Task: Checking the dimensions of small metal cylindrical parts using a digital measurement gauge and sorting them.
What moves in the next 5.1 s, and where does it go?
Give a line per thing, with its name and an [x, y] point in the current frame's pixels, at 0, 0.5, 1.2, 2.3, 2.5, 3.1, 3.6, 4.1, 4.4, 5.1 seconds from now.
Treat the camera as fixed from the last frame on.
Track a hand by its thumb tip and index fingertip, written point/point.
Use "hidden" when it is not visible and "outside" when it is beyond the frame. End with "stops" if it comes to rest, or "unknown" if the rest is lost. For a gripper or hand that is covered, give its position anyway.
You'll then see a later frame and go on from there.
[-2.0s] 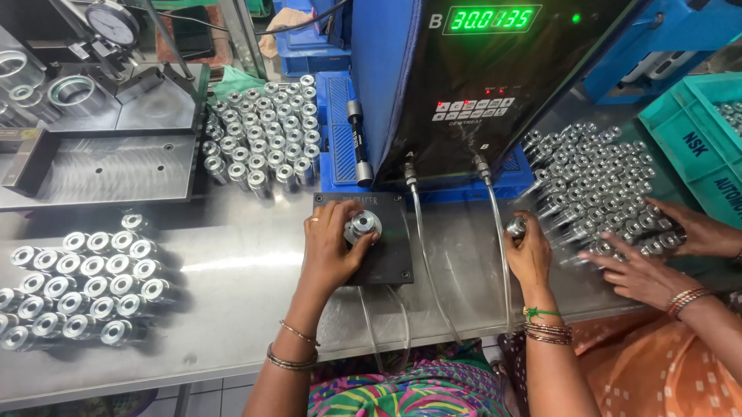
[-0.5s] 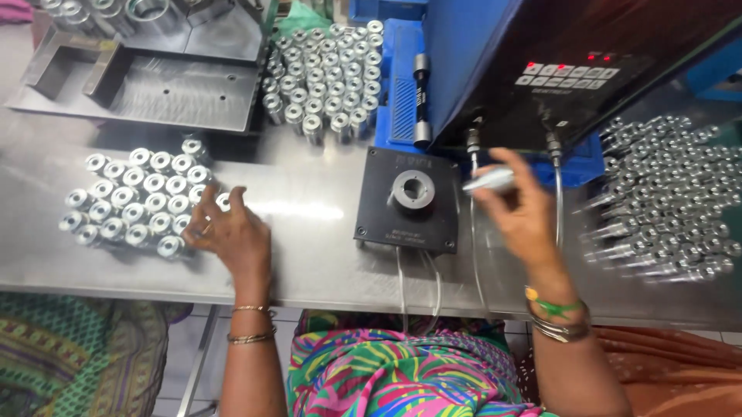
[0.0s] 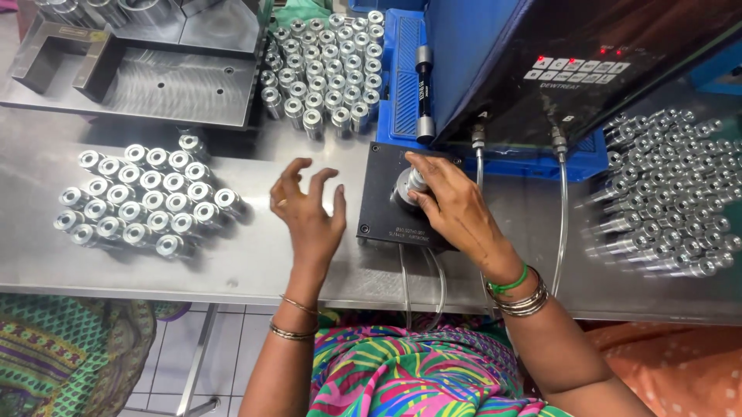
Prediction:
small steel cylindrical part: [419, 180] [425, 179] [437, 191] [430, 186] [429, 183] [295, 187] [244, 204] stops
small steel cylindrical part: hidden hidden [635, 247] [624, 231] [598, 206] [432, 176] [415, 187] [432, 188] [436, 188] [431, 192]
left hand: [339, 189]/[334, 176] [430, 185]/[413, 169] [422, 198]/[444, 173] [432, 201]/[442, 170] [432, 201]/[439, 168] [312, 193]/[298, 170] [299, 177]/[283, 165] [456, 198]/[435, 169] [442, 200]/[446, 175] [432, 206]/[445, 178]
right hand: [411, 194]/[408, 150] [537, 167]/[549, 155] [611, 246]/[655, 238] [608, 229]/[634, 213] [581, 207]/[607, 183] [415, 186]/[427, 149] [411, 204]/[412, 159] [587, 172]/[599, 158] [590, 229]/[619, 211] [583, 231]/[604, 224]

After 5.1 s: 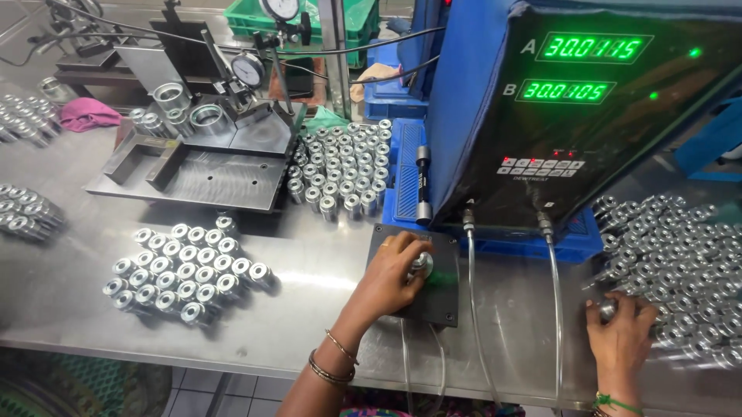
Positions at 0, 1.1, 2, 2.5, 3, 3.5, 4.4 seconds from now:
small steel cylindrical part: [420, 263] [421, 259] [419, 255] [418, 260] [420, 257] [421, 261] [241, 291]
small steel cylindrical part: [606, 308] [608, 305] [611, 305] [610, 305] [609, 304] [610, 292] [400, 257]
left hand: [422, 276]/[431, 250] [434, 273]/[429, 246] [434, 265]/[419, 238] [421, 274]/[426, 249] [434, 266]/[422, 245] [427, 276]/[431, 247] [264, 293]/[258, 284]
right hand: [590, 306]/[610, 299] [589, 302]/[615, 290] [591, 302]/[617, 291] [592, 304]/[618, 293] [592, 303]/[618, 292] [596, 287]/[616, 276] [402, 267]/[400, 232]

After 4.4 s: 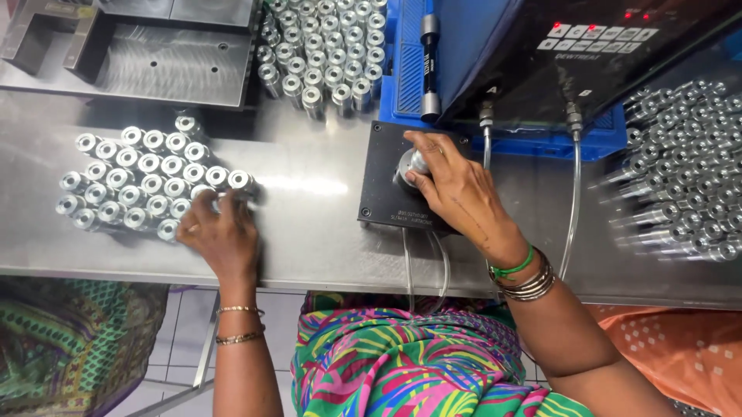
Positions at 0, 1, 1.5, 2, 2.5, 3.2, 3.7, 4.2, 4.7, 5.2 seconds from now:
small steel cylindrical part: [417, 164] [439, 166] [441, 165] [435, 162] [369, 112] [281, 174] [239, 203] stops
small steel cylindrical part: hidden [636, 184] [641, 185] [620, 215] [480, 164] [428, 162] [442, 166] [455, 173] [458, 163] [474, 158]
left hand: [244, 205]/[235, 196] [445, 173]/[435, 152] [447, 174]/[438, 149] [445, 172]/[424, 148] [394, 109]/[363, 105] [282, 168]/[260, 163] [401, 138]/[387, 130] [426, 155]/[403, 139] [439, 164]/[419, 149] [435, 180]/[440, 160]
right hand: [408, 175]/[409, 131] [599, 189]/[642, 166] [614, 187]/[650, 170] [589, 213]/[611, 204] [431, 177]/[438, 141] [406, 176]/[403, 132] [404, 170]/[405, 136] [502, 157]/[506, 136] [593, 189]/[638, 159] [598, 180]/[630, 162]

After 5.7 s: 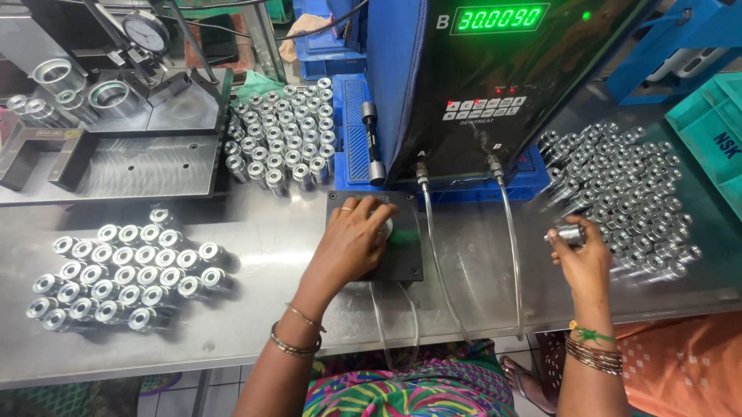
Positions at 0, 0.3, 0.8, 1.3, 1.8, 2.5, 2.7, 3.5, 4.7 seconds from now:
small steel cylindrical part: [188, 259] [188, 259] [188, 259] [184, 254] [181, 250] [182, 235] stops
small steel cylindrical part: [213, 279] [213, 279] [213, 279] [197, 273] [184, 269] [179, 262] stops
small steel cylindrical part: [383, 225] [378, 219] [267, 235] hidden hidden [158, 291] stops
small steel cylindrical part: [567, 234] [525, 208] [374, 216] [354, 228] [357, 226] [357, 226] [368, 228] [379, 223] [204, 284]
small steel cylindrical part: hidden hidden hidden hidden hidden hidden [577, 254] [588, 268] [366, 229]
left hand: [382, 237]/[392, 211] [393, 213]/[369, 211] [290, 224]/[268, 233] [223, 252]/[198, 242] [200, 250]/[150, 253] [290, 220]/[268, 209] [390, 223]/[356, 214] [400, 223]/[374, 210] [313, 223]/[296, 215]
right hand: [550, 235]/[563, 221] [512, 211]/[524, 188] [363, 228]/[361, 198] [354, 236]/[344, 203] [537, 204]/[552, 193] [564, 261]/[592, 251] [570, 261]/[600, 241] [572, 265]/[595, 253] [367, 253]/[366, 211]

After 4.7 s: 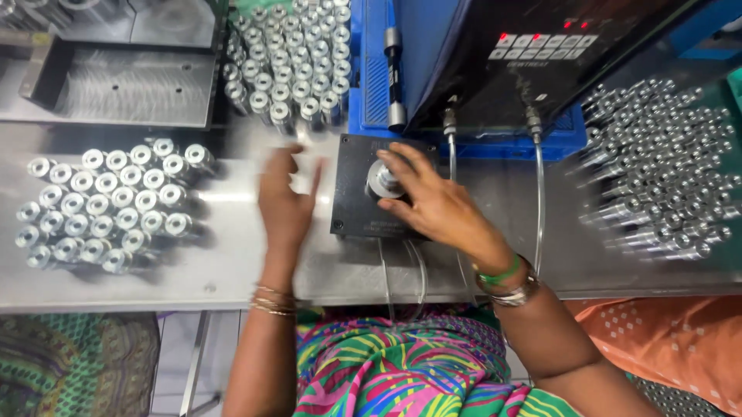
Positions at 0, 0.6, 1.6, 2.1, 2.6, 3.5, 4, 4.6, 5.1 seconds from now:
small steel cylindrical part: [391, 176] [421, 171] [420, 179] [321, 131] [183, 220] [183, 228] stops
small steel cylindrical part: hidden [632, 211] [622, 204] [405, 172] [390, 175] [427, 175] [420, 174] [414, 174] [305, 150]
small steel cylindrical part: hidden hidden hidden hidden hidden [661, 238] [657, 237] [607, 214] [407, 177]
left hand: [322, 163]/[304, 151] [416, 175]/[407, 155] [426, 193]/[415, 161] [352, 124]/[314, 128] [232, 184]/[214, 174] [395, 190]/[415, 185] [414, 185]/[410, 170] [426, 177]/[399, 164] [321, 148]/[296, 148]
right hand: [382, 203]/[385, 154] [609, 216]/[643, 199] [591, 200]/[615, 183] [386, 185]/[388, 148] [382, 191]/[378, 152] [642, 236]/[695, 234] [636, 234]/[680, 236] [622, 212]/[625, 199] [394, 192]/[398, 156]

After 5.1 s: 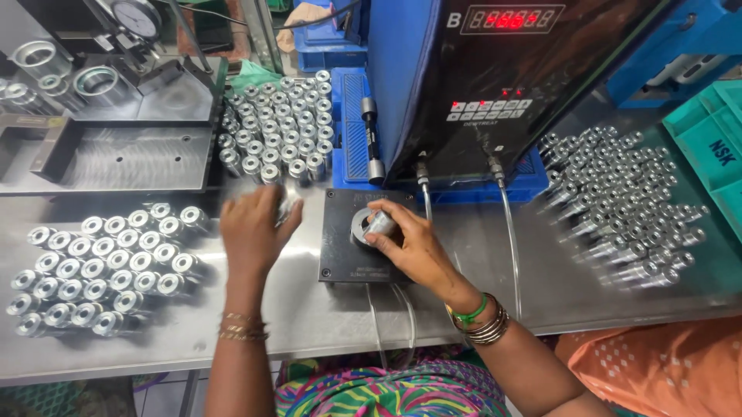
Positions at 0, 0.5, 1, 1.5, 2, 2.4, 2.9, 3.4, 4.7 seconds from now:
small steel cylindrical part: [285, 205] [203, 265] [210, 260] stops
small steel cylindrical part: [379, 225] [371, 221] [370, 225] [386, 220] [382, 220] [386, 219] [357, 182] [239, 262] [240, 250]
small steel cylindrical part: hidden hidden hidden [596, 250] [581, 251] [583, 258] [449, 214] [377, 217] [394, 224]
left hand: [302, 203]/[279, 204] [231, 245]/[216, 237] [350, 193]/[334, 188] [394, 222]/[382, 210] [396, 227]/[386, 212] [393, 238]/[398, 224] [383, 179]/[356, 179] [267, 259]/[246, 256] [398, 228]/[401, 202]
right hand: [368, 239]/[370, 207] [363, 231]/[361, 198] [367, 239]/[363, 202] [579, 253]/[606, 234] [566, 250]/[585, 241] [566, 254]/[588, 241] [434, 224]/[439, 195] [366, 224]/[367, 192] [553, 227]/[579, 210]

